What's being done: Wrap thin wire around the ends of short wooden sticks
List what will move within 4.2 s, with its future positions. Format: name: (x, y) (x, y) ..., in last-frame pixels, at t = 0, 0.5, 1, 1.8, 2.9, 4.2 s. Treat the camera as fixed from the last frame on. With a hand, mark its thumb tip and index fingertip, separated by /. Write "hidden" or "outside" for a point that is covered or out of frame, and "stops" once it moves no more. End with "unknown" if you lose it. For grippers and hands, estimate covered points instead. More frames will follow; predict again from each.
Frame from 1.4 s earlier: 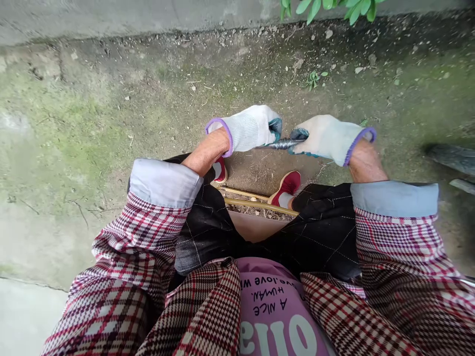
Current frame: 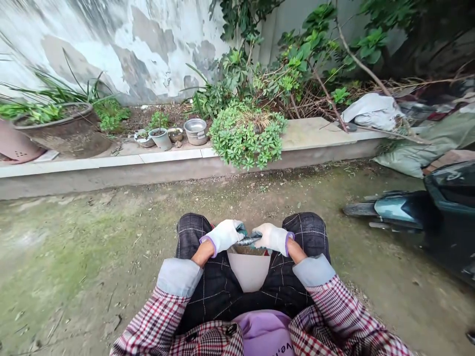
wooden stick with silver wire coil: (251, 239) (253, 223) (245, 263) (239, 237) (243, 250) (246, 249)
right hand: (255, 248)/(256, 245) (254, 230)/(257, 233) (251, 268)/(251, 268) (246, 242)/(242, 238) (254, 251)/(252, 252) (254, 250)/(254, 249)

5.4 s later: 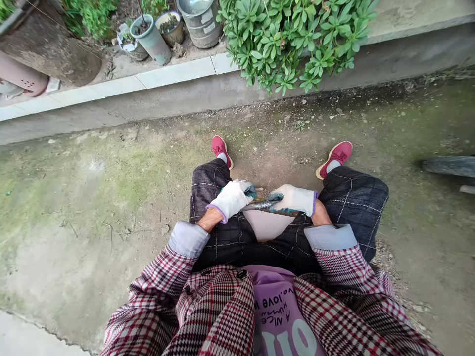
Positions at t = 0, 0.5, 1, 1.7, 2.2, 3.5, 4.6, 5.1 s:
wooden stick with silver wire coil: (263, 206) (268, 177) (261, 207) (266, 179) (262, 206) (261, 199) hidden (268, 169)
left hand: (252, 195)/(252, 197) (256, 192)/(260, 192) (253, 198)/(251, 200) (257, 192)/(260, 193) (251, 195)/(250, 200) (251, 196)/(250, 199) (248, 196)/(249, 197) (252, 187)/(255, 187)
right hand: (270, 209)/(267, 206) (269, 185)/(271, 183) (270, 213)/(267, 209) (269, 189)/(269, 187) (269, 210)/(267, 207) (269, 204)/(270, 204) unknown

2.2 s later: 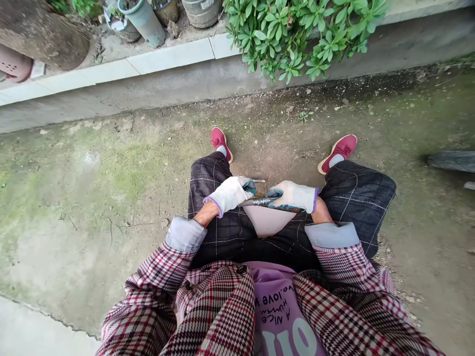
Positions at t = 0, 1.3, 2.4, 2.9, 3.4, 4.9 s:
wooden stick with silver wire coil: (263, 202) (262, 194) hidden (270, 163) (279, 169) (285, 144)
left hand: (252, 190)/(251, 195) (252, 191)/(251, 194) (248, 191)/(250, 192) (253, 182)/(256, 182) (262, 158)/(264, 163) (270, 145)/(274, 144)

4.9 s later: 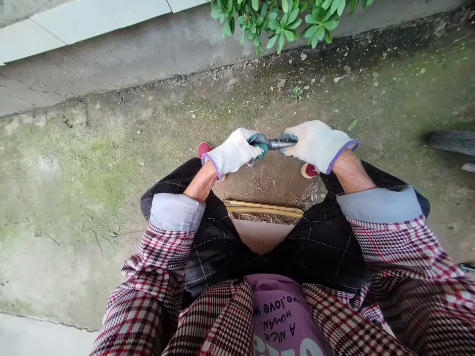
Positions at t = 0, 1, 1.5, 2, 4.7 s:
wooden stick with silver wire coil: (278, 143) (271, 171) (270, 116) (272, 168) (386, 71)
thin wire-wrapped wooden stick: (252, 162) (252, 162) (252, 162) hidden (309, 147)
thin metal wire: hidden (266, 165) (266, 125) (268, 162) (331, 110)
left hand: (261, 151)/(265, 152) (262, 153)/(259, 151) (269, 140)/(269, 141) (261, 156)/(260, 154) (208, 180)/(214, 176)
right hand: (283, 151)/(284, 148) (282, 175)/(289, 173) (276, 132)/(285, 129) (284, 174)/(287, 168) (392, 37)/(376, 71)

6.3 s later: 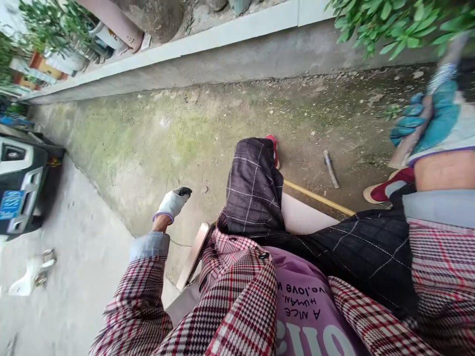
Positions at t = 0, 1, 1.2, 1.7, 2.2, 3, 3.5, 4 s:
wooden stick with silver wire coil: (434, 94) (336, 128) (344, 122) (317, 177) (315, 176) (310, 188) (319, 156) (311, 175)
thin metal wire: (178, 243) (335, 144) (336, 147) (314, 166) (310, 172) (303, 180) (315, 164) hidden
left hand: (186, 197)/(189, 194) (343, 150)/(328, 156) (332, 160)/(321, 163) (313, 163)/(306, 167) (305, 172)/(305, 174) (298, 175)/(295, 176) (307, 176)/(308, 175) (305, 180)/(300, 180)
right hand: (414, 88)/(412, 105) (336, 137)/(351, 144) (344, 132)/(346, 137) (327, 190)/(333, 184) (317, 183)/(324, 180) (322, 195)/(326, 190) (322, 168)/(327, 164) (324, 187)/(324, 181)

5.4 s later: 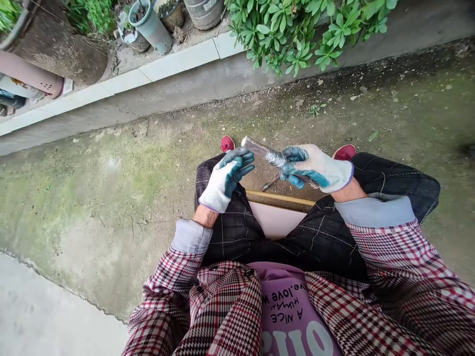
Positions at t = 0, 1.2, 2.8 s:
wooden stick with silver wire coil: (273, 157) (275, 175) (310, 121)
left hand: (243, 158)/(246, 153) (259, 184)/(262, 182) (263, 175)/(266, 178)
right hand: (281, 168)/(284, 167) (280, 183)/(281, 179) (306, 128)/(302, 136)

